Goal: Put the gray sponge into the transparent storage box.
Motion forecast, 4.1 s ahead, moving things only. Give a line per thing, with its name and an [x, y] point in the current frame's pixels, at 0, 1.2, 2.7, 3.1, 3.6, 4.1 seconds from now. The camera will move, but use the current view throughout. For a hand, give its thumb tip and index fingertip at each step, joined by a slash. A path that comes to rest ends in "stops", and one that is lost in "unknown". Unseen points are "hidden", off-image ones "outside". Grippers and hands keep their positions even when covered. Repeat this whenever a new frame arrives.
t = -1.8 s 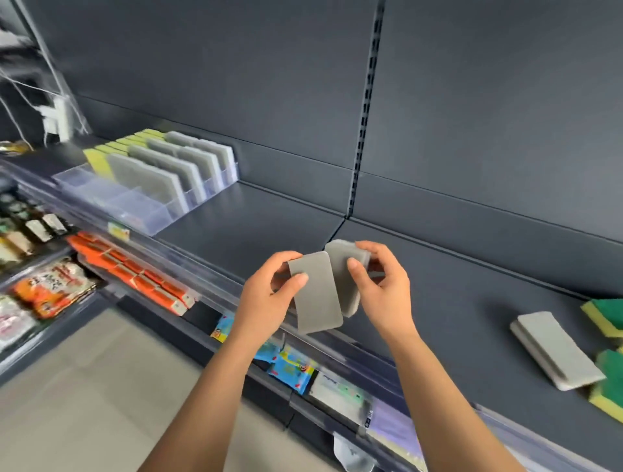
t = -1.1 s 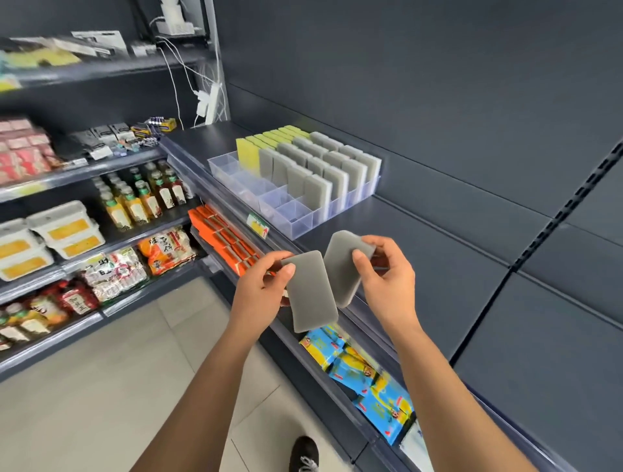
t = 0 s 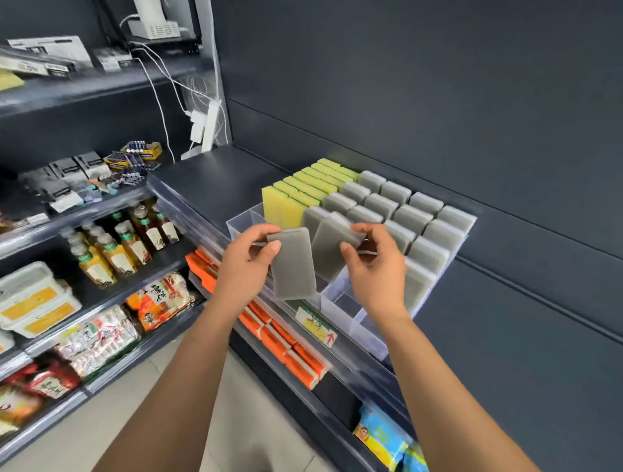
gray sponge: [292, 263] [289, 237] [296, 245] [296, 245] hidden hidden
gray sponge: [333, 248] [327, 268] [321, 258] [321, 258] hidden hidden
left hand: [275, 241]/[283, 228] [283, 219]/[292, 211] [354, 286]/[372, 270] [503, 442]/[537, 432] outside outside
right hand: [344, 243]/[350, 228] [331, 265]/[330, 252] [411, 339]/[435, 318] outside outside unknown

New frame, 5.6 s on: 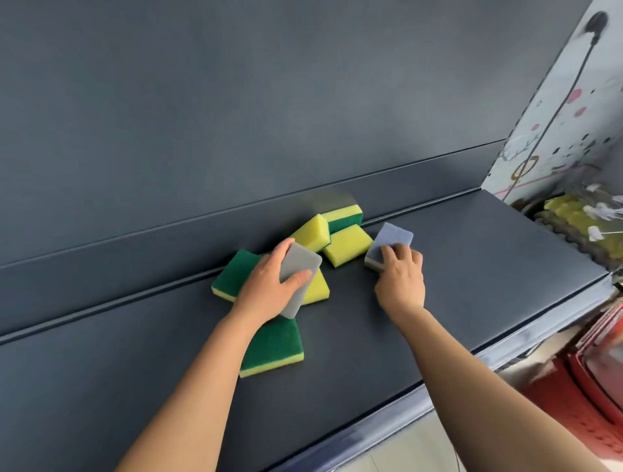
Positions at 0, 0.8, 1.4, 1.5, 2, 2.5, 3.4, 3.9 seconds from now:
gray sponge: [298, 278] [268, 277] [94, 362] [33, 396] outside hidden hidden hidden
gray sponge: [388, 245] [327, 222] [105, 294] [35, 332] outside hidden hidden hidden
left hand: [308, 269]/[290, 237] [273, 261]/[257, 234] [97, 339]/[55, 311] [36, 369]/outside outside unknown
right hand: [390, 278]/[385, 254] [357, 216]/[347, 196] [147, 269]/[131, 263] [82, 293]/[64, 286] outside unknown

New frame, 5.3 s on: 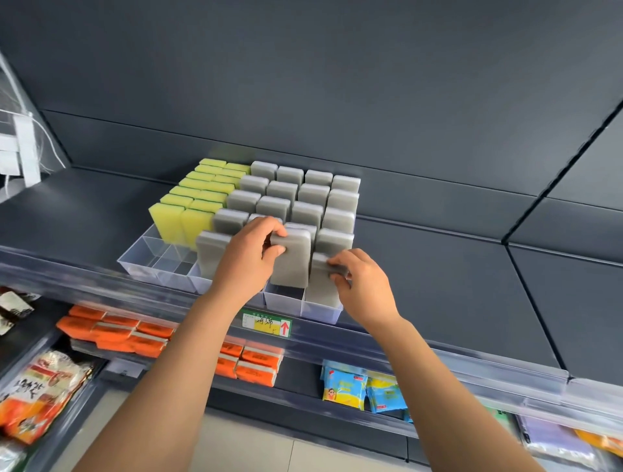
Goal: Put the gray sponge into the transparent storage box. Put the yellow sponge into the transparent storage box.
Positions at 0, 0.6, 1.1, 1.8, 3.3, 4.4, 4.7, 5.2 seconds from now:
gray sponge: [290, 258] [291, 273] stops
yellow sponge with green pad: outside outside outside outside outside outside outside [614, 425]
left hand: [280, 246]/[283, 236] [281, 263]/[292, 242] [279, 268]/[292, 245] [432, 328]/[442, 306] outside outside outside outside
right hand: [336, 272]/[329, 263] [333, 272]/[329, 261] [336, 278]/[337, 255] [511, 347]/[526, 321] outside outside outside outside

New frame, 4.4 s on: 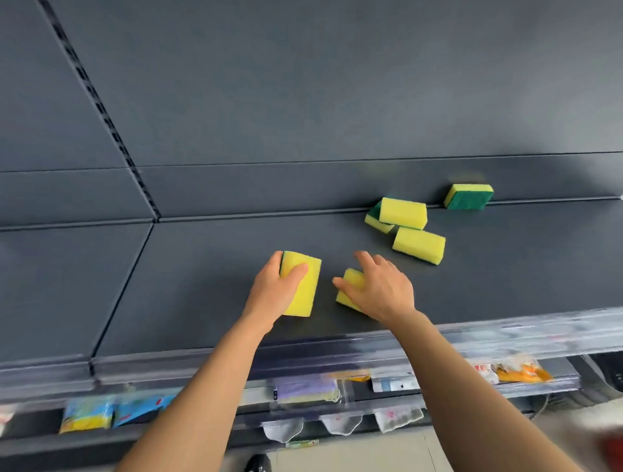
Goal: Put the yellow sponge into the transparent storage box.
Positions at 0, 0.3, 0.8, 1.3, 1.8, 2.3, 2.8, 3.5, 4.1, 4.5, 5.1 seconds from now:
yellow sponge with green pad: [300, 283] [223, 302] outside outside outside outside outside outside outside outside outside
yellow sponge with green pad: [352, 289] [283, 290] outside outside outside outside outside outside outside outside outside
left hand: [305, 262]/[297, 264] [224, 275]/[217, 259] outside outside outside outside outside outside outside outside outside
right hand: [336, 274]/[356, 256] [290, 266]/[285, 251] [45, 318]/[43, 310] outside outside outside outside outside outside outside outside

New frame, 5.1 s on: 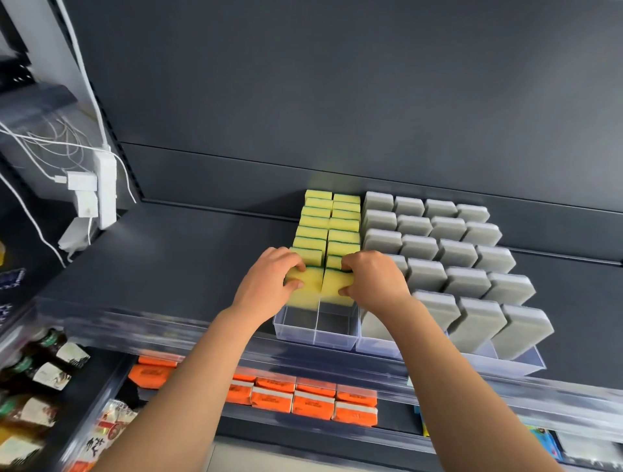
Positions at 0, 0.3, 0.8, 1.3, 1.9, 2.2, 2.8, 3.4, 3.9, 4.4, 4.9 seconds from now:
left hand: [303, 281]/[303, 270] [303, 279]/[302, 267] [302, 274]/[303, 264] [325, 270]/[326, 258] [534, 342]/[558, 329] outside outside outside outside outside outside
right hand: [342, 288]/[344, 270] [343, 289]/[347, 274] [340, 276]/[339, 261] [366, 275]/[371, 257] outside outside outside outside outside outside outside

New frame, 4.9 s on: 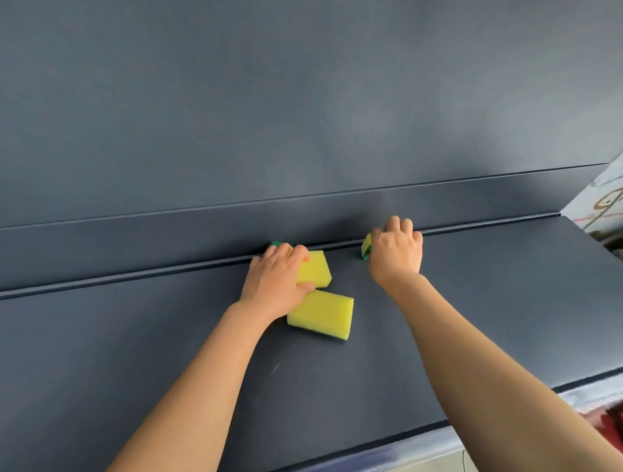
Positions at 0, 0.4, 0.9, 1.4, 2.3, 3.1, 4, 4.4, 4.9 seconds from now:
yellow sponge with green pad: [310, 269] [282, 288] [197, 318] outside hidden hidden hidden hidden hidden
yellow sponge with green pad: [374, 245] [307, 272] [247, 299] outside hidden hidden hidden hidden hidden
left hand: [315, 280]/[307, 255] [289, 301]/[272, 279] [224, 330]/[172, 275] outside unknown
right hand: [379, 254]/[378, 231] [304, 279]/[313, 259] [224, 301]/[238, 265] outside unknown

